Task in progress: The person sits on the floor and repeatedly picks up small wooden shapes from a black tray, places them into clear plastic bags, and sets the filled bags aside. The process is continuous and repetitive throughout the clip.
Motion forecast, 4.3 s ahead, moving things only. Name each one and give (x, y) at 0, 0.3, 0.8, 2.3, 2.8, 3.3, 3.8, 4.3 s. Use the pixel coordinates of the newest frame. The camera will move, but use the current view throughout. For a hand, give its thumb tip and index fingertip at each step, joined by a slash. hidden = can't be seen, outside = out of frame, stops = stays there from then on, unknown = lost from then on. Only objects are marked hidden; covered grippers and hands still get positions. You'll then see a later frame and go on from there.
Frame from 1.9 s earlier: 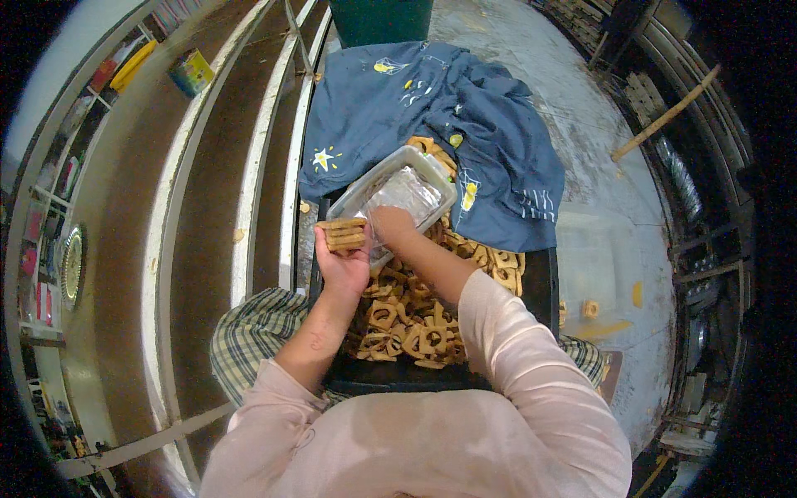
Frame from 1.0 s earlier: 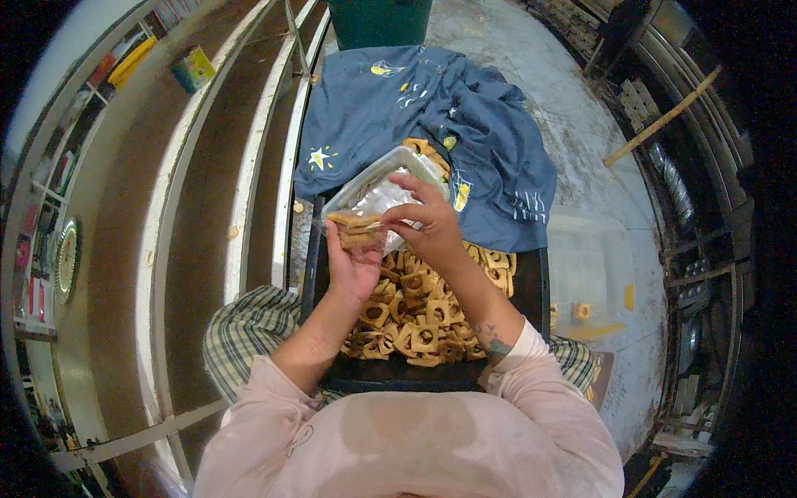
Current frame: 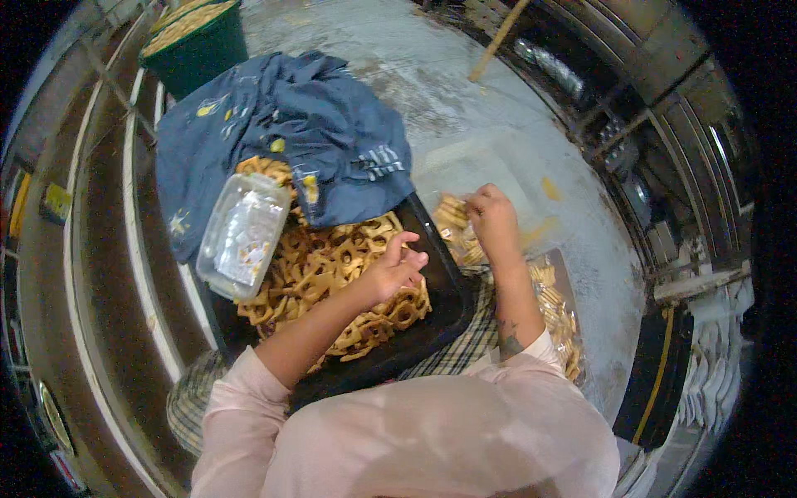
clear bag of wooden shapes: (456, 224) (457, 244) stops
clear plastic bag for wooden shapes: hidden hidden (250, 231) (292, 271) (286, 253) (273, 256) (253, 264) (257, 267)
left hand: (419, 256)/(411, 242) (404, 257)/(399, 244) (249, 243)/(238, 230) (267, 252)/(278, 257) (287, 253)/(296, 238) (246, 248)/(253, 233) (230, 257)/(237, 242) (239, 259)/(243, 244)
right hand: (470, 214)/(465, 205) (442, 217)/(448, 213) (257, 214)/(258, 209) (289, 227)/(289, 241) (295, 279)/(266, 238) (304, 284)/(280, 263) (350, 279)/(345, 274) (349, 295)/(342, 289)

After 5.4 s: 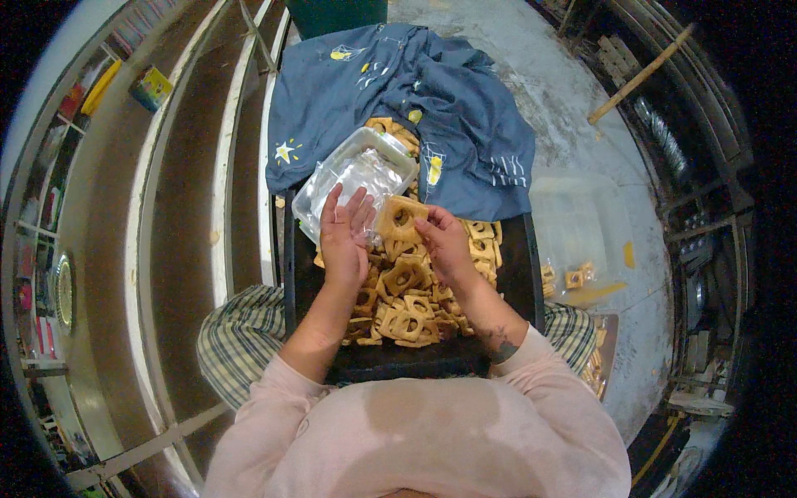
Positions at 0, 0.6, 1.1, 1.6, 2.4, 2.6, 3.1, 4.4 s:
clear plastic bag for wooden shapes: (352, 212) (371, 222) (390, 231) (380, 234) (388, 228) (390, 227) (350, 219) (364, 217)
square wooden shapes with holes: (402, 219) (378, 226) (386, 227) (375, 229) (382, 224) (384, 223) (347, 219) (360, 219)
left hand: (340, 205)/(338, 187) (375, 219)/(362, 202) (377, 217)/(387, 213) (339, 212)/(374, 201) (355, 218)/(370, 198) (357, 217)/(373, 201) (307, 211)/(341, 198) (326, 205)/(353, 201)
right hand: (413, 225)/(409, 214) (389, 236)/(395, 220) (411, 232)/(415, 223) (403, 243)/(414, 227) (402, 244)/(400, 224) (403, 246)/(399, 224) (410, 275)/(403, 264) (434, 199)/(435, 191)

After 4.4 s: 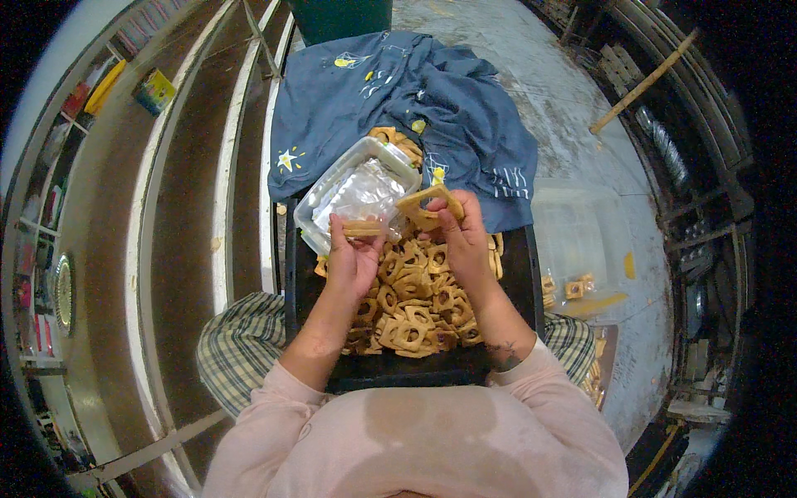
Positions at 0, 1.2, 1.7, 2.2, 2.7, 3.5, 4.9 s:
clear plastic bag for wooden shapes: (366, 228) (369, 228) (370, 230) (389, 237) (386, 228) (372, 227) (347, 219)
square wooden shapes with holes: (430, 207) (410, 220) (401, 226) hidden hidden hidden hidden
left hand: (328, 215)/(355, 211) (328, 220)/(360, 208) (345, 220)/(356, 209) (373, 226)/(381, 219) (367, 222)/(378, 214) (349, 217)/(353, 207) (316, 210)/(338, 207)
right hand: (437, 212)/(438, 203) (414, 235)/(417, 220) (420, 241)/(415, 226) (414, 242)/(408, 225) (410, 243)/(414, 233) (420, 272)/(420, 254) (438, 265)/(433, 253)

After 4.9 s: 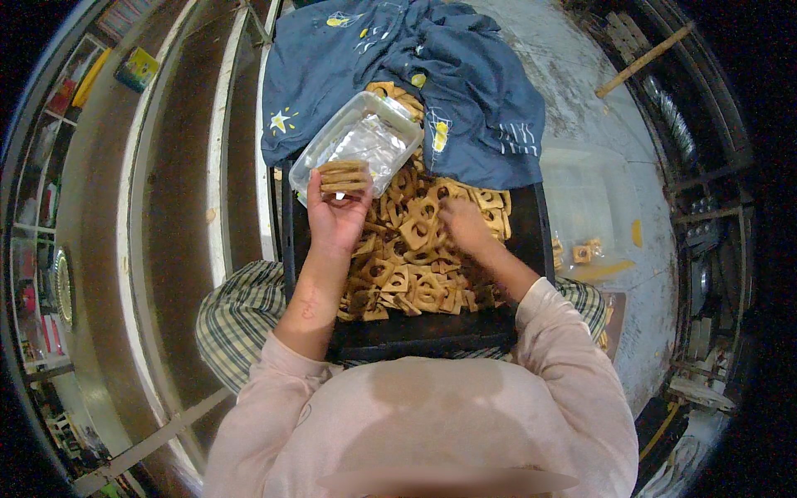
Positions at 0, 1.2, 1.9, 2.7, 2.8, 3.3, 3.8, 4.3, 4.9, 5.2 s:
clear plastic bag for wooden shapes: (345, 178) (362, 179) (359, 181) (379, 187) (379, 188) (379, 187) (385, 193) (381, 193) (356, 195) (301, 176)
square wooden shape with hole: hidden hidden (425, 231) (426, 173) (426, 179) (429, 188) hidden hidden hidden hidden
left hand: (311, 171)/(335, 166) (324, 165)/(353, 160) (324, 172)/(348, 168) (342, 174)/(365, 172) (345, 176)/(366, 173) (344, 176)/(360, 171) (362, 182)/(360, 174) (376, 186)/(374, 171) (355, 192)/(370, 181) (286, 164)/(309, 159)
right hand: (444, 225)/(438, 213) (428, 230)/(428, 207) (435, 235)/(434, 221) (435, 188)/(443, 168) (436, 192)/(441, 173) (437, 200)/(442, 184) (420, 206)/(416, 189) (407, 221)/(409, 185) (373, 218)/(353, 165) (347, 165)/(337, 137)

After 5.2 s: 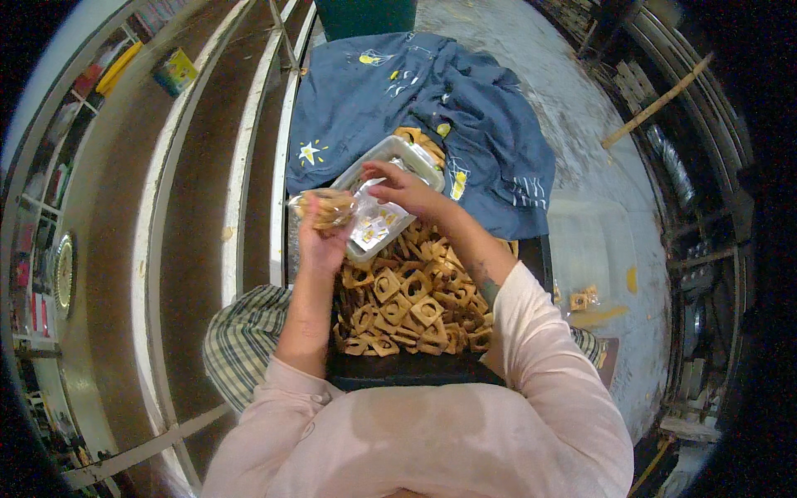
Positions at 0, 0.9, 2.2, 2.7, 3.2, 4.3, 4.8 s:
clear plastic bag for wooden shapes: (327, 209) (332, 212) (338, 213) (341, 214) (342, 214) (361, 211) (364, 214)
small white paper label: hidden hidden (388, 191) (396, 187) (387, 178) (374, 200) hidden
left hand: (316, 196)/(336, 194) (298, 199)/(329, 196) (303, 201)/(335, 195) (306, 202)/(337, 197) (308, 201)/(338, 195) (335, 213)/(365, 191) (339, 213)/(367, 192)
right hand: (373, 205)/(365, 176) (394, 195)/(398, 190) (381, 191)/(395, 192) (394, 190)/(390, 182) (386, 180)/(384, 172) (391, 211)/(387, 202) (400, 213)/(393, 205)

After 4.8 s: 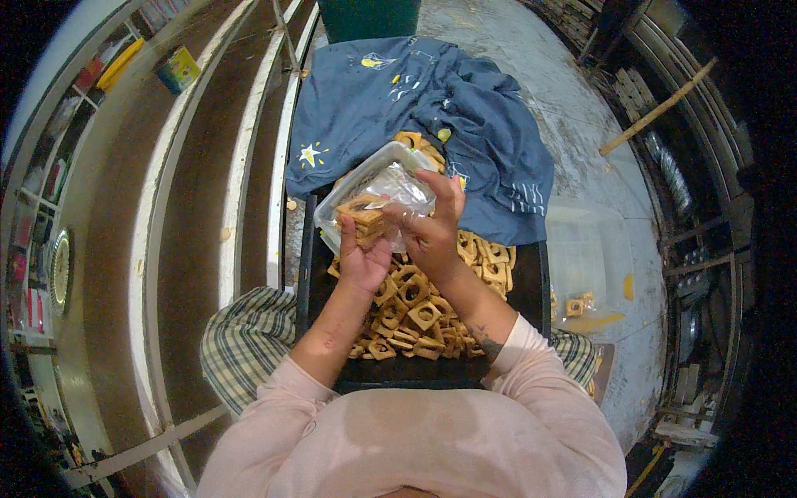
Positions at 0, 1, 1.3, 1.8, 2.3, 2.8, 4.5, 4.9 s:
clear plastic bag for wooden shapes: (365, 218) (552, 302) (555, 289) stops
empty clear plastic bag: hidden hidden hidden (378, 208) (409, 233) (360, 204) (412, 271) (419, 239)
left hand: (339, 216)/(367, 195) (554, 285)/(552, 279) (446, 225)/(445, 210) (369, 212)/(376, 211) (406, 235)/(407, 219) (305, 188)/(326, 188) (399, 227)/(416, 229) (414, 234)/(427, 227)
right hand: (400, 217)/(394, 209) (550, 277)/(558, 280) (446, 203)/(445, 200) (396, 179)/(394, 177) (429, 214)/(420, 201) (415, 197)/(417, 172) (449, 240)/(434, 248) (415, 264)/(401, 217)

